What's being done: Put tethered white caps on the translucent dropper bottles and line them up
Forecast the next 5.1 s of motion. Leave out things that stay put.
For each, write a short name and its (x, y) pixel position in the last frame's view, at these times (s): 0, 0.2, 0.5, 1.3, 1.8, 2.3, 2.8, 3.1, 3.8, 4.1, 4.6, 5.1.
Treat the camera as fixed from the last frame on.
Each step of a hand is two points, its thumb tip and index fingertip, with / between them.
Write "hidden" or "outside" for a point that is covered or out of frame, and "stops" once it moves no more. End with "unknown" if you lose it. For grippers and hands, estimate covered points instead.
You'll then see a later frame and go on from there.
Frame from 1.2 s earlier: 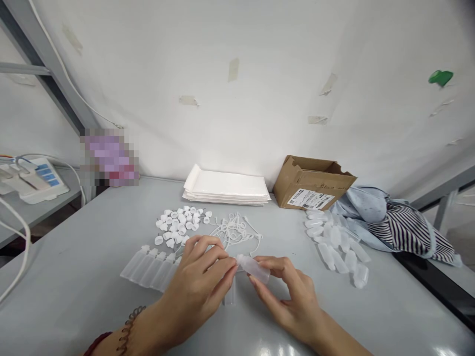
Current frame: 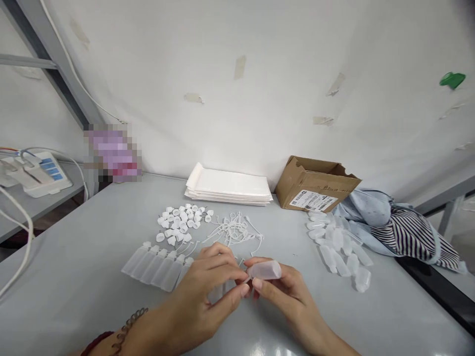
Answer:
translucent dropper bottle: (265, 270) (266, 258) (266, 259) (256, 271) (247, 282) (247, 280) (247, 289) (248, 282) (248, 281) (248, 280) (250, 284) (251, 289)
white plastic cap tether: (246, 280) (246, 277) (241, 270) (234, 261) (261, 260) (265, 259) (264, 266) (259, 244) (256, 252) (260, 253) (266, 257) (268, 262)
left hand: (243, 282)/(255, 291) (244, 295)/(258, 304) (241, 273)/(256, 270) (241, 273)/(245, 284) (241, 272)/(252, 275) (246, 279)/(251, 276) (242, 275)/(252, 281) (251, 298)/(253, 262) (250, 292)/(254, 262) (244, 289)/(252, 261) (247, 297)/(257, 263) (246, 297)/(257, 266)
right hand: (252, 278)/(243, 272) (259, 263)/(247, 269) (259, 260)/(244, 266) (255, 268)/(240, 270) (246, 288)/(245, 286) (247, 288)/(246, 282) (245, 291)/(243, 287) (247, 283)/(247, 282) (247, 281)/(245, 276) (245, 282)/(249, 279) (258, 267)/(249, 267) (255, 268)/(250, 273)

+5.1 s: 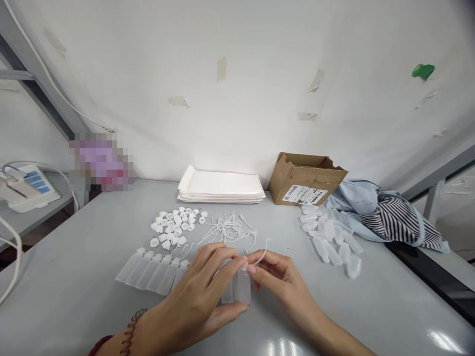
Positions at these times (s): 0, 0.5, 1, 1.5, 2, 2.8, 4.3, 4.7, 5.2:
translucent dropper bottle: (243, 285) (241, 287) (237, 287) (238, 283) (237, 283) (238, 282) (236, 285) stops
white plastic cap tether: (259, 258) (257, 261) (252, 265) (253, 265) (252, 265) (255, 267) (248, 262) stops
left hand: (240, 294)/(249, 263) (234, 295)/(251, 268) (237, 303)/(245, 271) (237, 298)/(243, 269) (238, 299)/(244, 269) (236, 296)/(247, 266) (237, 307)/(244, 271) (237, 307)/(241, 274) (237, 307)/(240, 278)
right hand: (246, 265)/(243, 270) (244, 269)/(248, 249) (239, 270)/(242, 268) (242, 266)/(244, 270) (242, 269)/(245, 272) (243, 268)/(243, 266) (248, 266)/(241, 274) stops

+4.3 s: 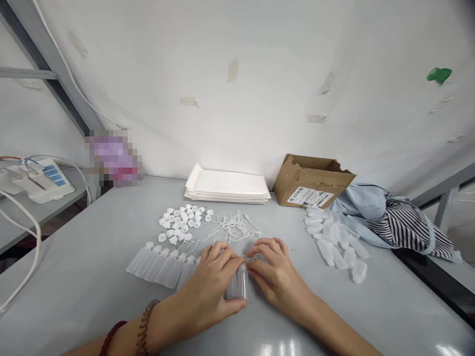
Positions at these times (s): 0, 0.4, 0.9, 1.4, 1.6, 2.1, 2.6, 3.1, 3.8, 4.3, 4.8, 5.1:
white plastic cap tether: hidden hidden hidden hidden hidden (254, 227) (254, 227) (254, 227) (268, 224) (256, 254) (254, 263) (243, 256)
left hand: (241, 304)/(249, 269) (241, 303)/(246, 272) (241, 303)/(244, 275) (234, 300)/(243, 281) (233, 302)/(244, 279) (220, 241)/(226, 238) (221, 245)/(228, 248) (223, 244)/(228, 245) (223, 246)/(229, 226) (239, 263)/(254, 251) (237, 268)/(250, 277) (234, 264)/(246, 271)
right hand: (253, 264)/(246, 272) (253, 266)/(245, 272) (252, 266)/(243, 271) (250, 268)/(244, 273) (250, 267)/(243, 272) (269, 246)/(265, 238) (274, 239)/(262, 235) (266, 238)/(255, 239) (273, 223)/(274, 232) (255, 250)/(248, 256) (256, 253)/(254, 263) (277, 231)/(274, 238)

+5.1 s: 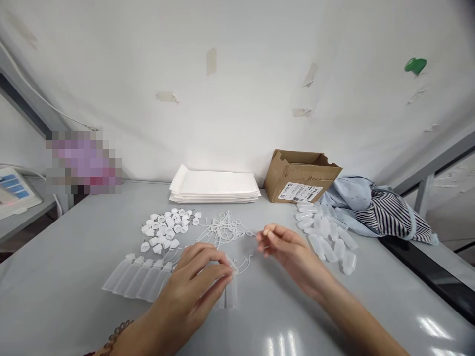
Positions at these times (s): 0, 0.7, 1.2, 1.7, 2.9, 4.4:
white plastic cap tether: (231, 262) (224, 254) (218, 250) (225, 261) (221, 260) (226, 266)
translucent dropper bottle: hidden (328, 221) (306, 225) (244, 278) (242, 284) (243, 286)
left hand: (222, 271)/(234, 278) (215, 259)/(224, 262) (211, 255)/(221, 260) (221, 268)/(230, 271) (225, 277)/(235, 283) (228, 281)/(234, 288)
right hand: (266, 231)/(264, 238) (318, 217)/(325, 219) (291, 221)/(294, 218) (245, 287)/(235, 271) (244, 289)/(236, 260) (242, 291)/(240, 278)

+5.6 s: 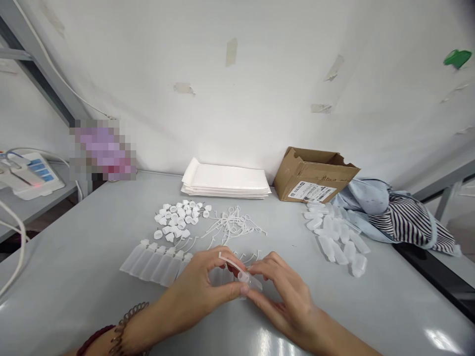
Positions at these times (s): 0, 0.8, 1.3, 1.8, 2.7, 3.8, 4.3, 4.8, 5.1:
white plastic cap tether: (233, 265) (250, 243) (246, 247) (252, 254) (247, 252) stops
translucent dropper bottle: (252, 282) (254, 274) (251, 284) (254, 295) (250, 286) (251, 285) (250, 283) stops
left hand: (244, 284)/(248, 281) (234, 267)/(233, 260) (237, 291)/(254, 265) (247, 309)/(259, 275) (248, 298)/(251, 275) (247, 299)/(250, 282) (248, 297)/(252, 287) (247, 295)/(251, 285) (250, 286)/(251, 268)
right hand: (250, 290)/(247, 276) (250, 266)/(248, 265) (244, 275)/(246, 273) (251, 276)/(257, 292) (250, 265)/(259, 288) (258, 254)/(264, 273) (256, 262)/(254, 278) (255, 264)/(250, 276) (264, 251)/(258, 256)

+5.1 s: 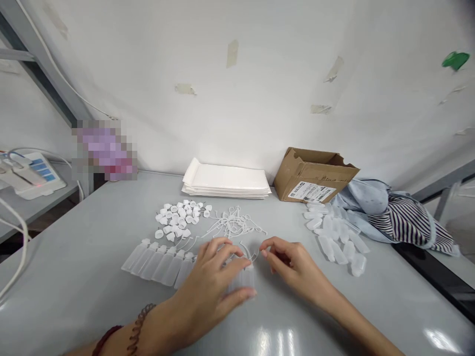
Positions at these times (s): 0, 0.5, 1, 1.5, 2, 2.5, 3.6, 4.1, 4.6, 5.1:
white plastic cap tether: hidden hidden (225, 223) (223, 217) (216, 215) (219, 224) (235, 264) (236, 275) (239, 278) (236, 280)
translucent dropper bottle: hidden hidden hidden hidden (314, 216) (317, 221) (263, 254) (259, 258) (261, 260) (259, 263)
left hand: (251, 284)/(251, 267) (221, 221)/(223, 219) (225, 222)/(226, 223) (224, 213)/(221, 215) (218, 205)/(216, 206) (221, 210)/(222, 215) (243, 239)/(240, 250) (248, 247)/(243, 260) (252, 251)/(247, 266) (253, 254)/(243, 271)
right hand: (264, 250)/(258, 256) (319, 215)/(312, 216) (323, 213)/(316, 214) (327, 219)/(320, 221) (312, 219)/(313, 223) (317, 221)/(317, 221) (268, 261)/(266, 251) (266, 266)/(260, 253) (266, 267)/(255, 252) (262, 269)/(253, 253)

